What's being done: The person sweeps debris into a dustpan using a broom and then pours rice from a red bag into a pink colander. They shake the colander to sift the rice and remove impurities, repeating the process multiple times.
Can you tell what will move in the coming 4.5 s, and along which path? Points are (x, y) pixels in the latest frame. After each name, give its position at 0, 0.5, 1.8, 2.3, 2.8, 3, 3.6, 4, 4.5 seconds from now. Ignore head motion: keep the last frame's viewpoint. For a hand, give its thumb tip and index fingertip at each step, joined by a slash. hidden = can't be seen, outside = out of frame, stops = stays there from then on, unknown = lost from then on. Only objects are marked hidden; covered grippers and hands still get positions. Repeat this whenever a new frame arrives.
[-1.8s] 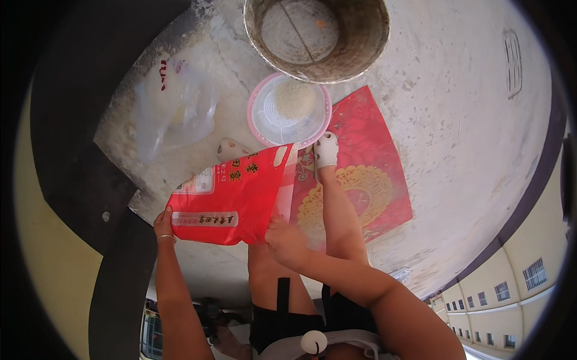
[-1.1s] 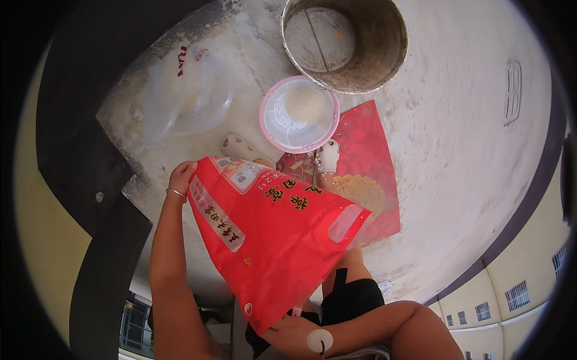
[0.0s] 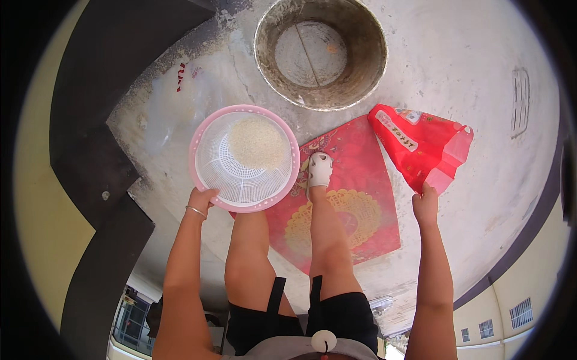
red rice bag: (424, 144) (440, 145) stops
pink and white colander: (244, 158) (306, 77) (331, 48) (312, 44) (357, 62) (325, 45) (346, 50) (325, 27) (347, 45)
left hand: (217, 190)/(216, 181) (233, 129)/(234, 117) (269, 62)/(262, 48) (257, 59)/(253, 48) (278, 75)/(270, 59) (262, 57)/(254, 46) (268, 76)/(253, 53) (271, 71)/(254, 54) (276, 82)/(263, 61)
right hand: (417, 194)/(421, 182) (368, 116)/(371, 99) (391, 98)/(396, 86) (381, 93)/(392, 81) (386, 94)/(395, 84) (386, 93)/(396, 83) (387, 94)/(397, 84) (372, 85)/(386, 71) (389, 90)/(400, 79)

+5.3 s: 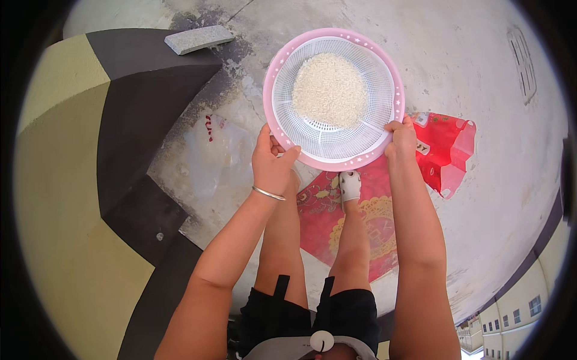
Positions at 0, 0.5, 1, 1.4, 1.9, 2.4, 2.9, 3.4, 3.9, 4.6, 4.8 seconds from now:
pink and white colander: (334, 99) (324, 88) (295, 97) (336, 96) (319, 105) (329, 102) (324, 84) (332, 86) stops
left hand: (254, 126)/(242, 115) (278, 137)/(270, 129) (273, 134)/(258, 120) (269, 135)/(256, 125) (282, 151)/(281, 147) (303, 160)/(302, 149) (296, 145)/(297, 134) (300, 144)/(299, 135) (304, 145)/(305, 137) stops
right hand: (375, 124)/(382, 109) (382, 109)/(389, 96) (364, 117)/(370, 100) (385, 112)/(390, 97) (387, 114)/(390, 96) (355, 111)/(352, 80) (319, 142)/(302, 127) (357, 63)/(348, 44) (333, 141)/(317, 129) (355, 110)/(348, 90) (329, 149)/(321, 137)

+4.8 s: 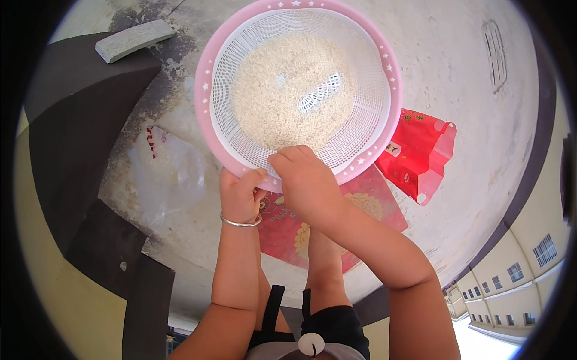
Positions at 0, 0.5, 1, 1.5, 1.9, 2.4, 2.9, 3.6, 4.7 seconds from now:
pink and white colander: (298, 94) (292, 101) (280, 101) (264, 119) (247, 162) (206, 212) (174, 184) (144, 204) (142, 197)
clear plastic bag: (167, 173) (167, 173) (167, 173) (167, 173) (167, 173) (153, 168) (135, 178) (132, 198) (136, 175)
left hand: (261, 169)/(260, 157) (256, 174)/(255, 165) (251, 179)/(249, 166) (243, 192)/(242, 174) (225, 228)/(226, 212) (148, 208)/(145, 199) (144, 226)/(142, 215) (125, 228)/(112, 212) (138, 209)/(127, 195)
right hand: (293, 171)/(282, 156) (327, 80)/(313, 53) (256, 137)/(235, 114) (374, 122)/(392, 85) (341, 182)/(338, 153) (247, 210)/(245, 195) (199, 181)/(204, 173) (145, 191)/(143, 179) (135, 184)/(131, 172)

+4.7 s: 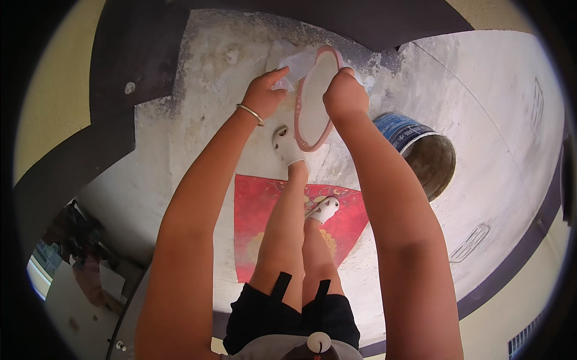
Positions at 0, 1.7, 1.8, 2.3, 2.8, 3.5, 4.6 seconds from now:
red rice bag: hidden (439, 259) (441, 262) (447, 290) (359, 277) (345, 235) (305, 200)
pink and white colander: (316, 99) (340, 175) (345, 181) (353, 181) stops
clear plastic bag: (290, 65) (301, 86) stops
left hand: (284, 92)/(287, 69) (314, 153)/(308, 144) (322, 163)/(315, 153) (356, 208)/(346, 201) (291, 179)/(291, 181) (240, 181)/(246, 176) (208, 194)/(218, 194)
right hand: (335, 91)/(344, 83) (397, 257)/(398, 256) (401, 261)/(402, 260) (381, 309)/(386, 307) (339, 325)/(346, 321) (349, 287)/(350, 281) (332, 207)/(333, 203)

